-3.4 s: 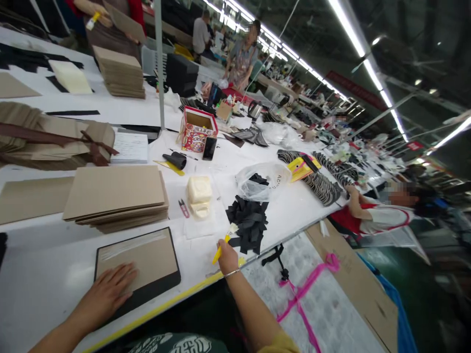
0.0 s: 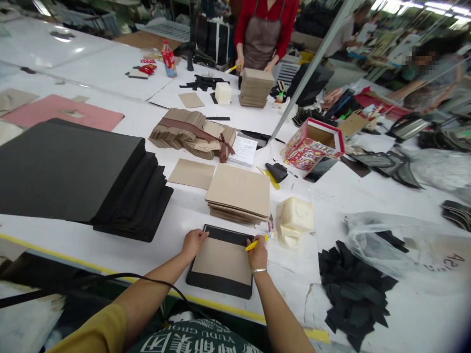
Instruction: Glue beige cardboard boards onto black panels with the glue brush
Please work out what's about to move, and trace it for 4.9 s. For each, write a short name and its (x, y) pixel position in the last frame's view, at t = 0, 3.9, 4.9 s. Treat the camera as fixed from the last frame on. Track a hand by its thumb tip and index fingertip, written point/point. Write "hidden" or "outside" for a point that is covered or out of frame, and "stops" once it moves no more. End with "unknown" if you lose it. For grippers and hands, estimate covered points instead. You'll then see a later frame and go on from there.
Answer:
yellow-handled glue brush: (256, 242) (307, 248) (334, 271)
black panel: (63, 167) (219, 261) (233, 258)
left hand: (208, 232)/(204, 241) (200, 262)/(195, 256) (219, 255)/(225, 246)
right hand: (249, 240)/(254, 239) (309, 246)/(303, 246) (330, 255)/(327, 259)

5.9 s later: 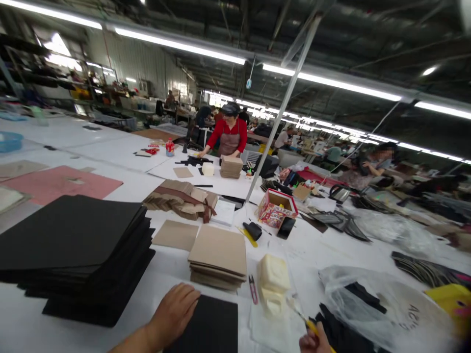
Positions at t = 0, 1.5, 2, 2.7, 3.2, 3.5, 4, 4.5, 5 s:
yellow-handled glue brush: hidden (257, 233) (253, 271) (211, 250) (268, 241) (286, 263) (262, 280) (271, 337) (238, 348)
beige cardboard board: (219, 250) (219, 250) (219, 250) (219, 250) (219, 250) (221, 252) (217, 237) (219, 319) (202, 339)
left hand: (195, 305)/(202, 300) (227, 301)/(228, 270) (227, 302)/(227, 269) (226, 298)/(230, 274) (223, 273)/(228, 262) (223, 271)/(224, 268) (208, 248)/(202, 238) (180, 302)/(179, 305) (174, 325)/(172, 334)

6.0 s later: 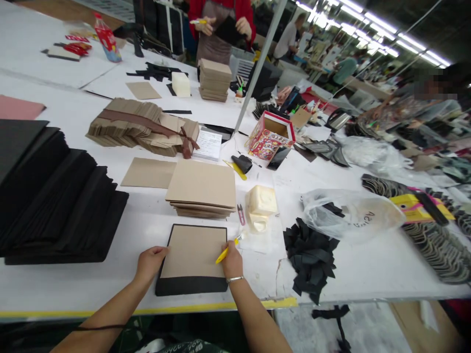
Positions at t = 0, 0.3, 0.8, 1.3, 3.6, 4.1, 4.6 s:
yellow-handled glue brush: (228, 250) (229, 248) (226, 244) (225, 244) (325, 264) hidden hidden
left hand: (169, 247)/(168, 252) (170, 247)/(169, 252) (167, 246)/(167, 250) (167, 247)/(165, 252) (192, 272)/(207, 258) unknown
right hand: (225, 247)/(225, 248) (225, 247)/(226, 247) (224, 247)/(224, 245) (224, 250)/(223, 245) (312, 261)/(310, 254) unknown

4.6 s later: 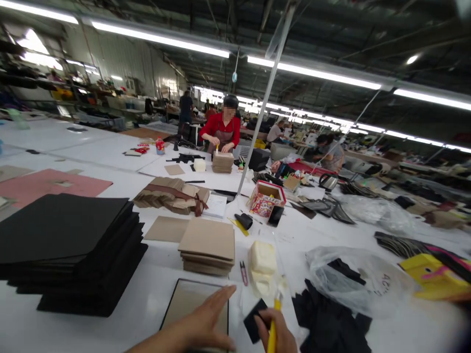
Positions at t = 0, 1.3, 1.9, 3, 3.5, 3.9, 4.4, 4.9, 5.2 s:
yellow-handled glue brush: hidden (225, 285) (226, 288) (209, 283) (193, 265) (241, 309) (231, 320) (232, 308) (256, 262)
black panel: (55, 226) (55, 226) (55, 226) (55, 226) (112, 262) (151, 287) (193, 315) stops
left hand: (226, 344)/(232, 291) (180, 278)/(175, 288) (181, 279)/(175, 289) (52, 240)/(34, 225) unknown

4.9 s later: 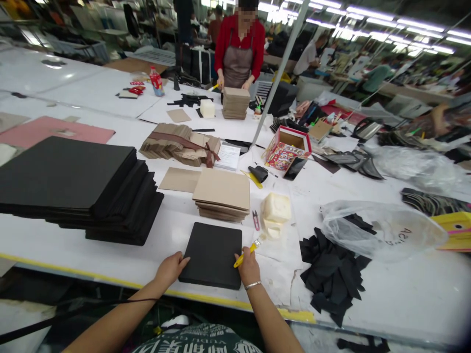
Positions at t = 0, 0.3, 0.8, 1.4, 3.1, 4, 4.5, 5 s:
yellow-handled glue brush: (248, 252) (280, 219) (211, 176) (260, 174) (295, 186) (319, 276) (278, 251) (276, 253)
beige cardboard board: (222, 188) (222, 188) (222, 188) (222, 188) (221, 193) (191, 161) (225, 213) (229, 222)
left hand: (187, 260)/(180, 267) (208, 235)/(212, 224) (232, 229)/(234, 205) (231, 227)/(234, 206) (229, 208)/(230, 202) (177, 187)/(174, 186) (206, 231)/(202, 225) (207, 233)/(204, 223)
right hand: (240, 255)/(243, 252) (277, 216)/(270, 213) (209, 172)/(211, 177) (259, 174)/(258, 175) (295, 179)/(288, 183) (297, 276)/(296, 274) (272, 239)/(277, 244) (265, 242)/(273, 245)

